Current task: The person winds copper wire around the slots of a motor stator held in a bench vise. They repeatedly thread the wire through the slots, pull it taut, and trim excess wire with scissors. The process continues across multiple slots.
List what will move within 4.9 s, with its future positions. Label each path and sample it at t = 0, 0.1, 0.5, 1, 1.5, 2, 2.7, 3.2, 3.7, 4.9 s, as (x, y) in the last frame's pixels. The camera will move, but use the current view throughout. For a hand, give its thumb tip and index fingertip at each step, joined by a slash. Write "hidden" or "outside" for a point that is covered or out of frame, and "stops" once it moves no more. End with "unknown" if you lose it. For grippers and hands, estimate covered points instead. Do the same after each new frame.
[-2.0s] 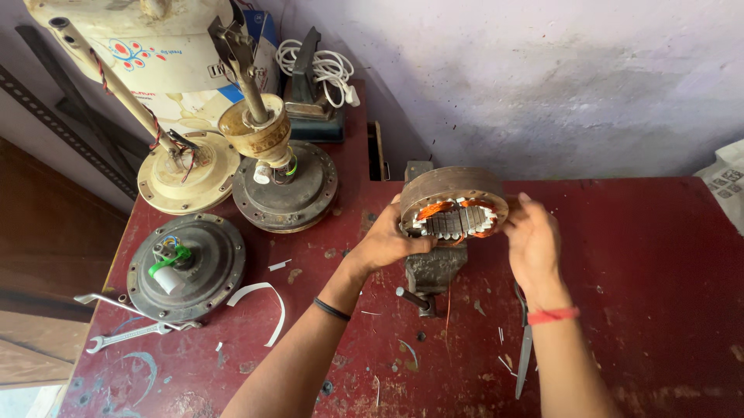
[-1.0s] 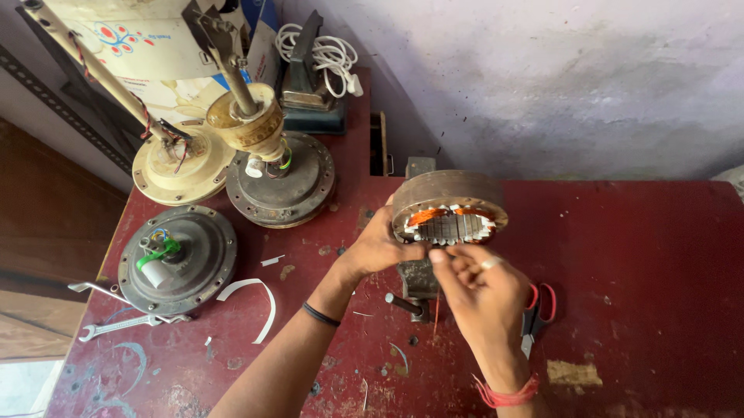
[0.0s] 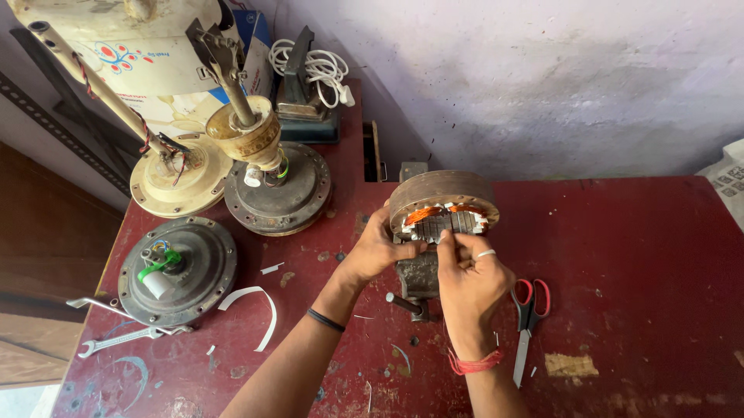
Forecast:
strand of copper wire: (445, 232) (444, 233) (441, 314) (448, 322) (450, 245) (453, 302) (453, 302) (453, 302) (466, 319) (454, 298)
right hand: (447, 233)/(451, 238) (444, 235)/(450, 235) (441, 236)/(447, 230) (446, 254)/(452, 246) (449, 247)/(465, 254) (477, 187)/(469, 193) (459, 189)/(452, 198) (492, 205)/(485, 205) (456, 270)/(458, 267) (441, 243)/(449, 207)

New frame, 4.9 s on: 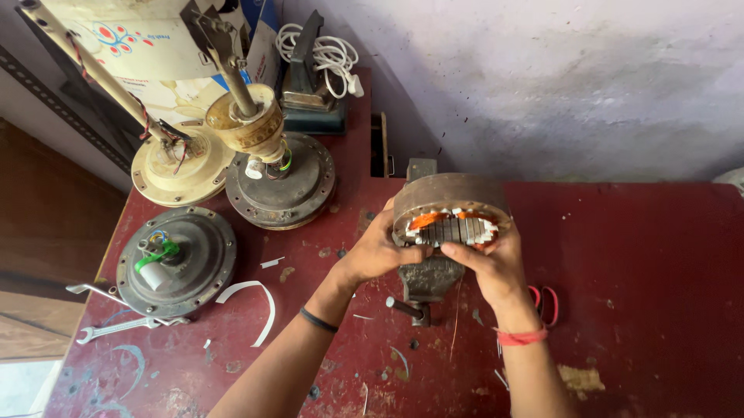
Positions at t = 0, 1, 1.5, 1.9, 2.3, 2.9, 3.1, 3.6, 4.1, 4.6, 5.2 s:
strand of copper wire: (457, 311) (483, 306) (480, 336) (460, 277) (454, 314) (446, 348) (452, 328) (460, 345) (464, 282) (460, 303) (454, 337)
left hand: (429, 254)/(433, 209) (430, 254)/(432, 213) (429, 256)/(434, 218) (427, 251)/(436, 220) (425, 252)/(433, 219) (427, 249)/(434, 211) (427, 249)/(431, 202) (430, 252)/(434, 209) (430, 250)/(433, 210) (429, 250)/(436, 213) (430, 248)/(412, 194)
right hand: (446, 249)/(456, 212) (453, 254)/(460, 213) (458, 261)/(488, 220) (462, 274)/(466, 266) (457, 364)/(458, 353) (457, 259)/(497, 203) (451, 252)/(464, 209) (457, 256)/(473, 209) (454, 271)/(465, 266) (457, 342)/(455, 340) (457, 405)/(459, 402)

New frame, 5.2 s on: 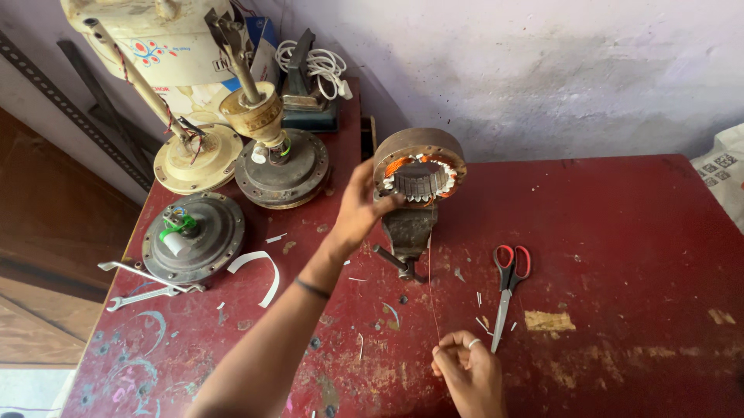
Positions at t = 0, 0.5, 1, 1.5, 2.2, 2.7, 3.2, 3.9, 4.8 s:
strand of copper wire: (430, 284) (437, 285) (438, 269) (445, 205) (422, 213) (421, 182) (415, 181) (421, 181) (423, 187)
left hand: (401, 199)/(385, 158) (427, 254)/(438, 228) (433, 250)/(435, 233) (422, 237)/(425, 226) (415, 224)/(411, 201) (361, 187)/(371, 178) (377, 142)/(412, 163) (370, 179)/(391, 140) (408, 200)/(410, 158)
right hand: (437, 349)/(440, 348) (439, 350)/(445, 358) (442, 316)/(445, 315) (474, 193)/(482, 188) (434, 221)/(436, 211) (425, 186)/(430, 185) (419, 183)/(424, 182) (424, 185)/(424, 185) (423, 193)/(427, 193)

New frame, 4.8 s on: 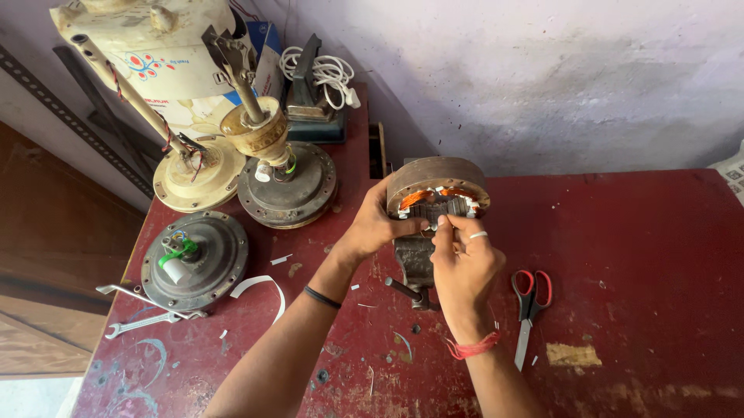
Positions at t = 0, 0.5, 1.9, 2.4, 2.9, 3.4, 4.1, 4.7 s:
strand of copper wire: (442, 218) (434, 206) (447, 224) (443, 223) (446, 228) (468, 292) (467, 286) (468, 282)
left hand: (423, 228)/(425, 181) (420, 224)/(427, 204) (422, 235)/(417, 197) (425, 235)/(421, 192) (428, 236)/(424, 193) (423, 234)/(417, 189) (419, 236)/(421, 197) (418, 235)/(416, 182)
right hand: (440, 221)/(444, 221) (436, 208)/(439, 203) (447, 230)/(451, 224) (443, 230)/(446, 225) (445, 238)/(449, 233) (458, 237)/(489, 207) (444, 233)/(448, 195) (446, 231)/(447, 199)

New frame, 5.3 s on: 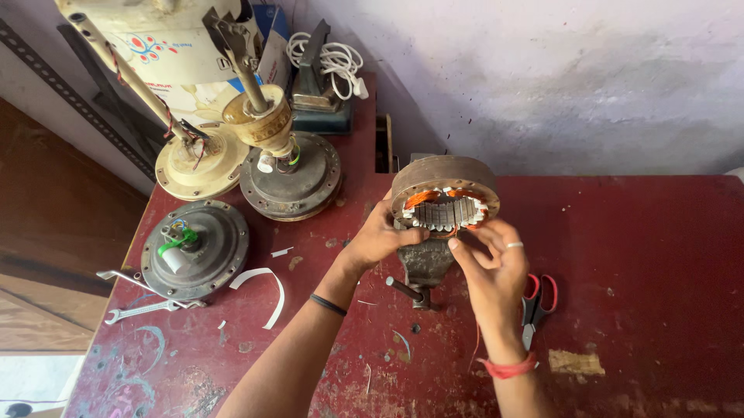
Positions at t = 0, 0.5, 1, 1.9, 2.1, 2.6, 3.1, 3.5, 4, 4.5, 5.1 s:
red and black handled scissors: (531, 322) (531, 322) (531, 322) (529, 300) (558, 224) (456, 125) (444, 131) (449, 138) (530, 149) (607, 301) (540, 286)
strand of copper wire: (474, 325) (456, 240) (450, 280) (469, 300) stops
left hand: (426, 236)/(430, 203) (427, 236)/(428, 193) (426, 236)/(425, 189) (420, 237)/(423, 191) (423, 240)/(426, 195) stops
right hand: (451, 244)/(476, 216) (455, 253)/(458, 249) (451, 329)/(451, 328) (515, 323)/(515, 329) (544, 246)/(541, 249) (448, 157)/(449, 156) (439, 161)/(443, 163) (448, 164)/(447, 170) (500, 176)/(496, 173) (534, 282)/(536, 272) (479, 266)/(480, 251)

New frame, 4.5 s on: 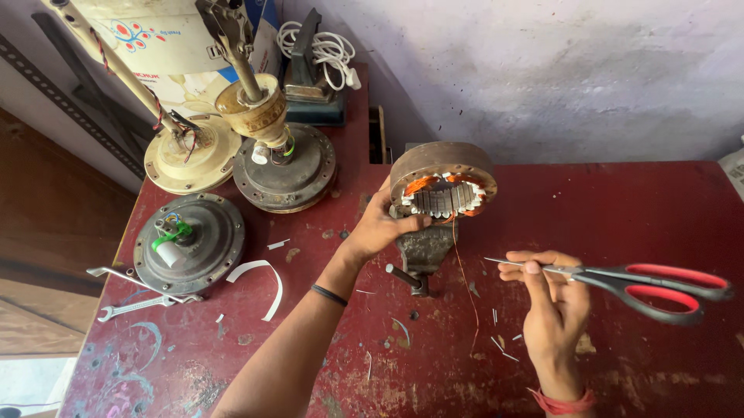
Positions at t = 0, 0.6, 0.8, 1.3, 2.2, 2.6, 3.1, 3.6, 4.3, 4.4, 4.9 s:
red and black handled scissors: (604, 278) (539, 269) (517, 250) (511, 229) (462, 245) (461, 237) (462, 239) (526, 251) (525, 320) (534, 344) (534, 344)
strand of copper wire: (467, 284) (467, 284) (467, 284) (467, 284) (467, 284) (467, 284) (467, 284) (467, 284) (467, 284) (467, 284) (454, 216)
left hand: (427, 224)/(430, 184) (427, 227)/(429, 185) (426, 227)/(428, 183) (426, 224)/(427, 184) (424, 225)/(426, 180) (425, 225)/(423, 180) (419, 225)/(421, 182) (428, 223)/(429, 185) (420, 223)/(427, 172) (425, 225)/(433, 170) (426, 222)/(437, 176)
right hand: (534, 263)/(535, 253) (482, 248)/(482, 233) (473, 236)/(472, 224) (480, 232)/(481, 224) (430, 251)/(436, 244) (421, 245)/(430, 241) (421, 245)/(431, 239) (473, 252)/(478, 247) (517, 318)/(535, 324) (507, 279)/(520, 270) (454, 219)/(460, 216)

